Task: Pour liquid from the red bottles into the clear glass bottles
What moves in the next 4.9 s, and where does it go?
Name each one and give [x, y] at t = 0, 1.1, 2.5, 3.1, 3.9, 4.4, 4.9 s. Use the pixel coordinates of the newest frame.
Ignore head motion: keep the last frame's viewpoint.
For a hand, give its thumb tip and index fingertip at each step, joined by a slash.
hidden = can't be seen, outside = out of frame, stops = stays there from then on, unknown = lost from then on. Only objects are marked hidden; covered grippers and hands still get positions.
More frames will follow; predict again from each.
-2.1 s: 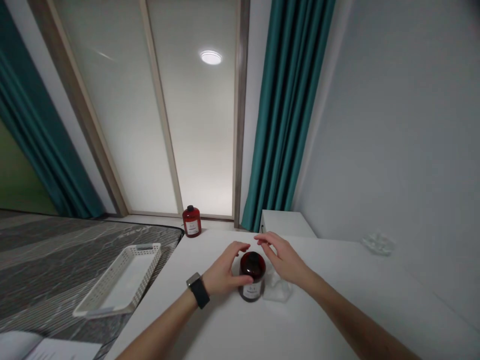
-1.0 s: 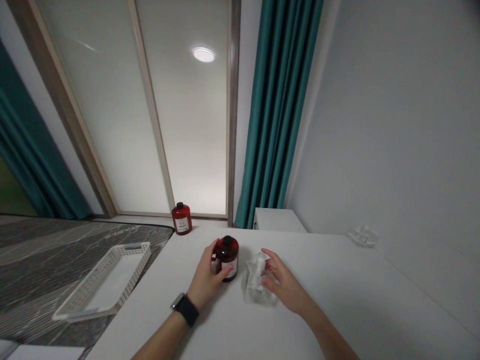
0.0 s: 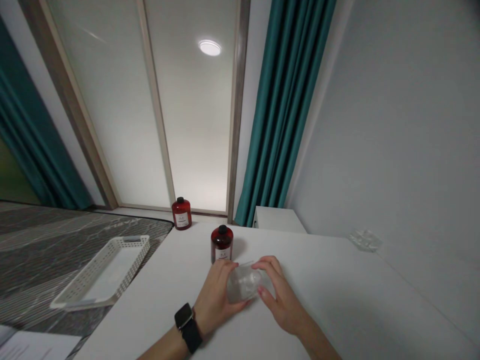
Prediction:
left hand: [244, 297]/[241, 268] [240, 286]/[244, 272] [244, 305]/[243, 266] [244, 300]/[241, 265] [246, 303]/[241, 265] [244, 295]/[242, 265] [243, 300]/[241, 264]
right hand: [257, 288]/[251, 273] [252, 279]/[253, 277] [258, 283]/[254, 264] [256, 287]/[257, 256] [256, 279]/[262, 250] stops

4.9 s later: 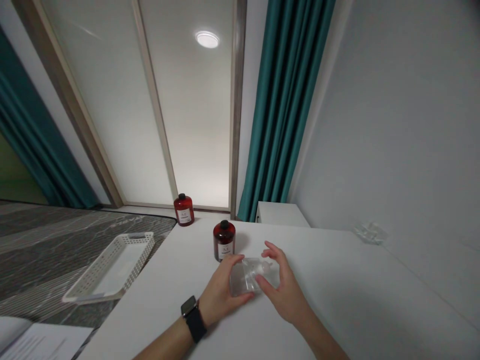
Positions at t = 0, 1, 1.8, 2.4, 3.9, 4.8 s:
white pump dispenser with tube: [262, 269] [262, 267] [261, 266] [281, 255] stops
right hand: [262, 274]/[265, 245] [260, 275]/[263, 247] [259, 272]/[262, 249] [283, 252]/[281, 241] [284, 258]/[286, 256] [283, 262]/[283, 251]

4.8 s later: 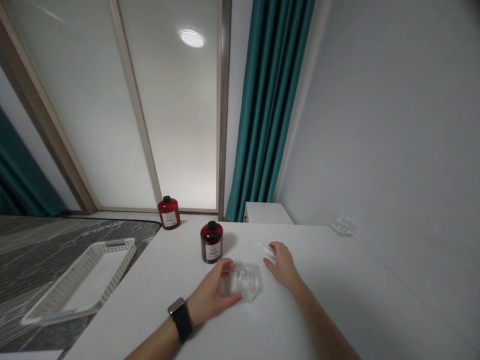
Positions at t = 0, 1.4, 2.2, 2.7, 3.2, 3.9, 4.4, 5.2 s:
red bottle with white label: [211, 243] [211, 243] [211, 243] [211, 243] [212, 245] [219, 266] stops
clear glass bottle: [241, 282] [241, 281] [239, 282] [244, 281] [237, 290] [252, 255] [249, 257] hidden
black bottle cap: [211, 225] [211, 225] [211, 225] [211, 225] [213, 228] [220, 247] stops
left hand: [238, 297]/[234, 266] [236, 303]/[234, 258] [229, 288]/[231, 257] [212, 248]/[201, 228] [218, 254]/[212, 234] [224, 282]/[223, 249] [225, 277]/[222, 247] [228, 280]/[225, 248]
right hand: [269, 259]/[268, 248] [273, 252]/[275, 241] [273, 250]/[272, 240] [247, 294]/[247, 251] [240, 307]/[237, 260] [249, 264]/[254, 239] [258, 253]/[253, 244] [223, 251]/[230, 233]

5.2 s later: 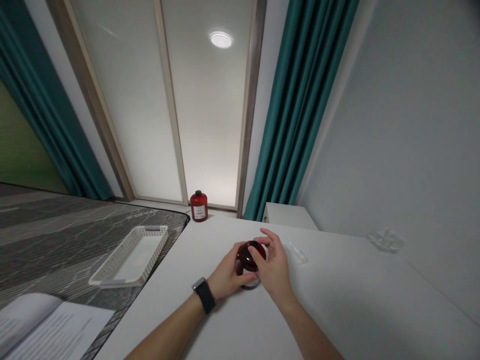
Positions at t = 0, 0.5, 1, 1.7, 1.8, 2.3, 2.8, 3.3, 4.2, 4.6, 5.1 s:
black bottle cap: [254, 247] [256, 250] [258, 251] [260, 252] [259, 252] [260, 250] [260, 251] [260, 251] [260, 249] [260, 250] [264, 245]
right hand: [253, 248]/[260, 232] [256, 251]/[259, 239] [259, 253]/[263, 237] [261, 253]/[257, 245] [260, 253]/[259, 245] [260, 255]/[258, 245] [260, 256]/[260, 244] [260, 256]/[260, 244] [259, 254]/[258, 246] [261, 254]/[254, 247] [262, 248]/[257, 243]

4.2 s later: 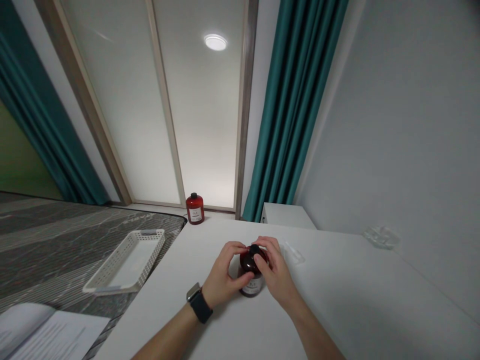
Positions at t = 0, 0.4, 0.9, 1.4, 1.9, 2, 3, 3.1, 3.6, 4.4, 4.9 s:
red bottle with white label: [253, 271] [252, 271] [251, 271] [253, 271] [254, 270] [253, 270] [254, 271] [254, 270] [258, 276] [265, 287] [293, 296]
black bottle cap: [255, 250] [255, 251] [259, 246] [297, 255] [302, 275] [301, 274] [309, 270] stops
left hand: [250, 272]/[249, 254] [251, 272]/[249, 254] [251, 272]/[249, 254] [249, 270]/[249, 254] [249, 269]/[250, 254] [249, 269]/[250, 254] [247, 269]/[250, 253] [246, 268]/[251, 254] [250, 274]/[252, 261] [258, 263]/[263, 249] [272, 265]/[273, 246]
right hand: [255, 255]/[253, 247] [256, 255]/[250, 248] [257, 249]/[252, 243] [297, 257]/[294, 253] [309, 270]/[298, 273] [312, 271]/[298, 269] [287, 283]/[283, 264] [272, 289]/[270, 261] [250, 285]/[265, 254] [270, 303]/[269, 262] [298, 312]/[298, 271]

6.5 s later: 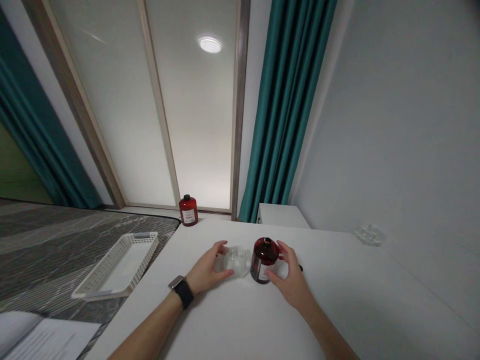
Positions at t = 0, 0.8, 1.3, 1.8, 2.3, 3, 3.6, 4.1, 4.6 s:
red bottle with white label: [264, 260] [265, 260] [259, 263] [261, 266] [266, 270] [271, 274] [270, 277] stops
clear glass bottle: [236, 262] [237, 263] [235, 264] [233, 267] [235, 267] [235, 269] [235, 271] stops
left hand: [230, 271]/[229, 245] [231, 272]/[230, 248] [231, 275]/[230, 249] [231, 278]/[231, 250] [234, 278]/[232, 247] [239, 287]/[238, 252] [238, 289]/[238, 254] stops
right hand: [269, 268]/[277, 243] [273, 262]/[274, 247] [264, 269]/[265, 244] [257, 271]/[265, 246] [259, 276]/[268, 246] [269, 288]/[268, 250] [268, 292]/[266, 258] [271, 294]/[264, 260] [267, 295]/[262, 255]

